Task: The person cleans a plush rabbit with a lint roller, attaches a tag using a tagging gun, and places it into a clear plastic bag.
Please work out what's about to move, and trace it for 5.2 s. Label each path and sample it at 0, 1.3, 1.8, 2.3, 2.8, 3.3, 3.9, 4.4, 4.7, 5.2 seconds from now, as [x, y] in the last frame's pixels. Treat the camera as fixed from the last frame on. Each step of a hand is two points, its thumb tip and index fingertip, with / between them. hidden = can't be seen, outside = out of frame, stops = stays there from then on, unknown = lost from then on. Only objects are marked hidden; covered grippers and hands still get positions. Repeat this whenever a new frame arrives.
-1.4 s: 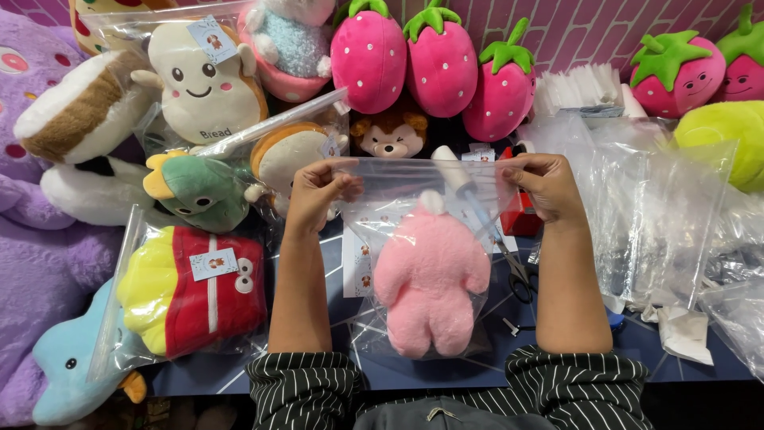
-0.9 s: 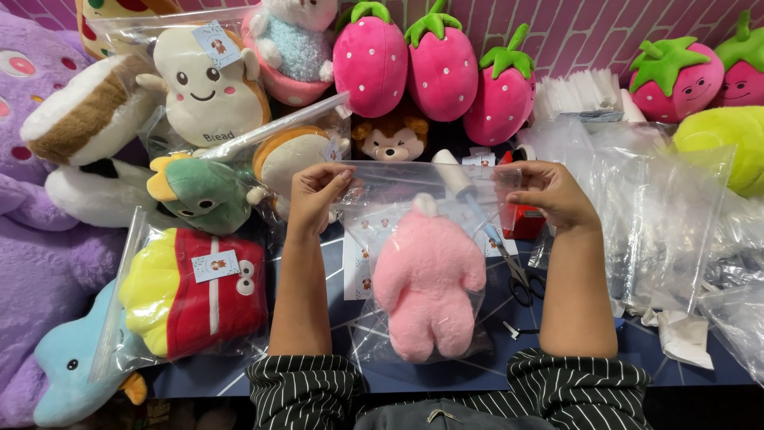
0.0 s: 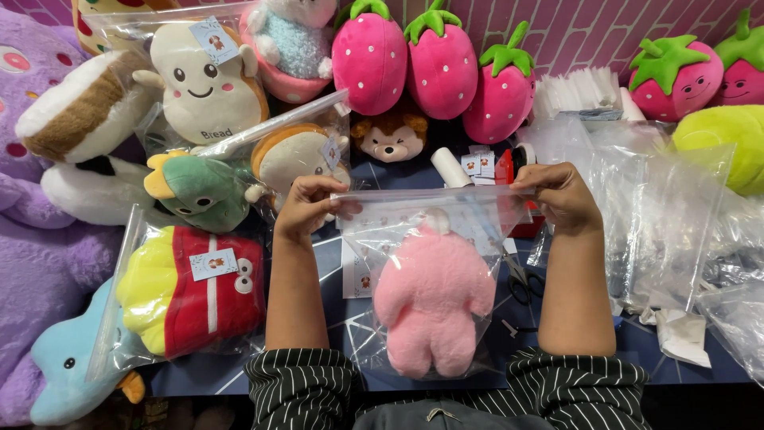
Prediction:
pink plush rabbit in clear plastic bag: [432, 290] [436, 281] [438, 277] [444, 284] [444, 276] [451, 281] [455, 280] [456, 292] [465, 302] [458, 302]
left hand: [347, 199]/[349, 186] [369, 191]/[359, 167] [359, 183]/[365, 179] [358, 206]/[363, 187] [353, 195]/[354, 194] [363, 212]/[366, 203] [364, 203]/[373, 199] [362, 231]/[368, 234] [353, 251]/[369, 245] [428, 229]/[412, 231]
right hand: [517, 191]/[515, 184] [506, 200]/[507, 178] [509, 193]/[509, 179] [517, 195]/[515, 180] [530, 194]/[515, 194] [529, 191]/[513, 193] [517, 203]/[511, 195] [523, 212]/[508, 217] [514, 221]/[507, 223] [499, 218]/[497, 221]

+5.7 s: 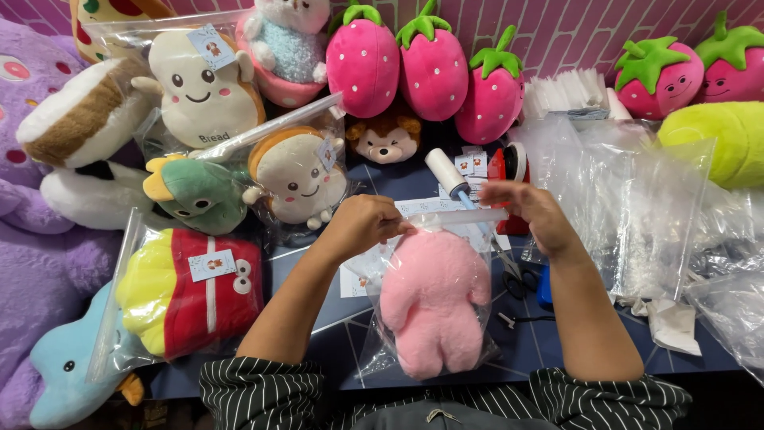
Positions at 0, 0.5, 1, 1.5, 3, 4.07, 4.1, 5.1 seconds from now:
pink plush rabbit in clear plastic bag: [434, 299] [418, 294] [420, 305] [421, 302] [416, 298] [421, 303] stops
left hand: [410, 225]/[400, 230] [392, 213]/[384, 204] [422, 227]/[421, 223] [417, 225]/[415, 223] [407, 224]/[405, 221] [411, 225]/[409, 224] [411, 225]/[408, 224] [417, 225]/[416, 226]
right hand: [514, 195]/[483, 190] [445, 219]/[446, 214] [454, 227]/[454, 217] [458, 216]/[458, 199] [524, 195]/[528, 200] [527, 212]/[535, 212] [517, 212]/[523, 213] [442, 231]/[456, 209]

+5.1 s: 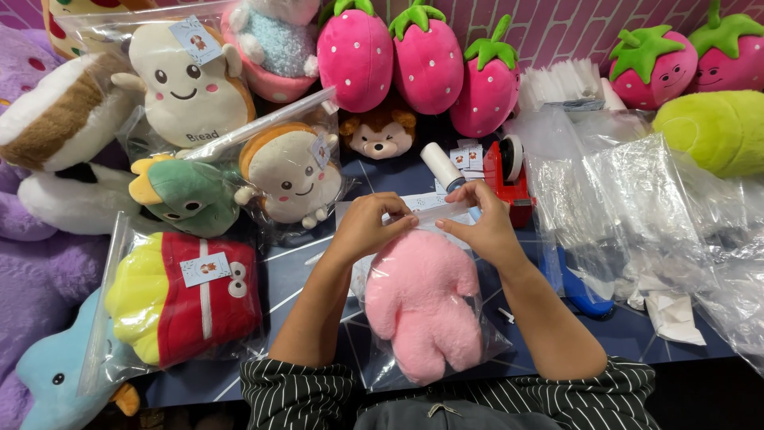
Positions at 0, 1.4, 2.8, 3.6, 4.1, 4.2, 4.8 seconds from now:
pink plush rabbit in clear plastic bag: [423, 300] [451, 269] [447, 273] [423, 259] stops
left hand: [415, 221]/[413, 222] [362, 215]/[363, 185] [367, 212]/[357, 201] [340, 205]/[339, 202] [350, 205]/[346, 208] stops
right hand: [440, 225]/[453, 203] [481, 193]/[492, 167] [480, 198]/[489, 171] [526, 190]/[530, 185] [534, 192]/[535, 193] [523, 190]/[524, 197] [525, 198]/[531, 203]

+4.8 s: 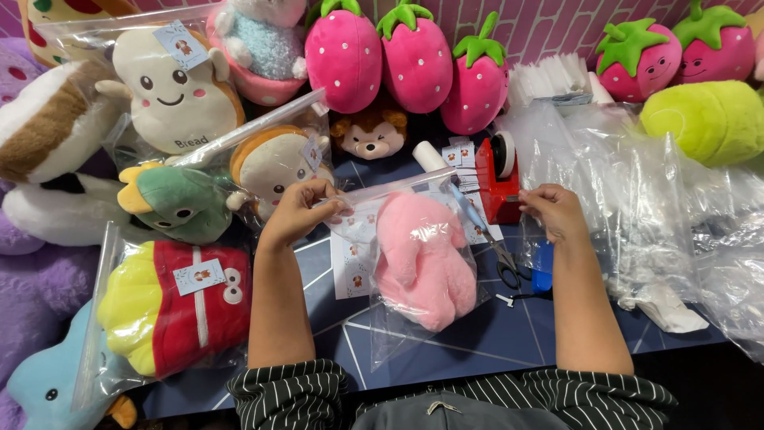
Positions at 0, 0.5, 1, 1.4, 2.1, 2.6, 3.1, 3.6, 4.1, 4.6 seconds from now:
pink plush rabbit in clear plastic bag: [421, 258] [424, 259] [425, 258] [423, 271] [415, 280] [414, 277] [388, 181] [415, 209] [408, 232] [402, 222]
left hand: [345, 206]/[340, 209] [346, 209]/[346, 207] [351, 205]/[351, 201] [357, 207]/[358, 206] [363, 207]/[364, 206] [363, 208]/[363, 206] [267, 165]/[303, 146] [351, 177]/[349, 160] [340, 223]/[329, 221] [330, 227]/[340, 214]
right hand: [518, 193]/[524, 198] [510, 205]/[519, 206] [488, 187]/[491, 185] [375, 202]/[376, 187] [374, 213]/[388, 204] [404, 199]/[394, 190] [414, 181]/[415, 163] [458, 254]/[470, 219] [468, 234]/[487, 196] [463, 220]/[469, 178]

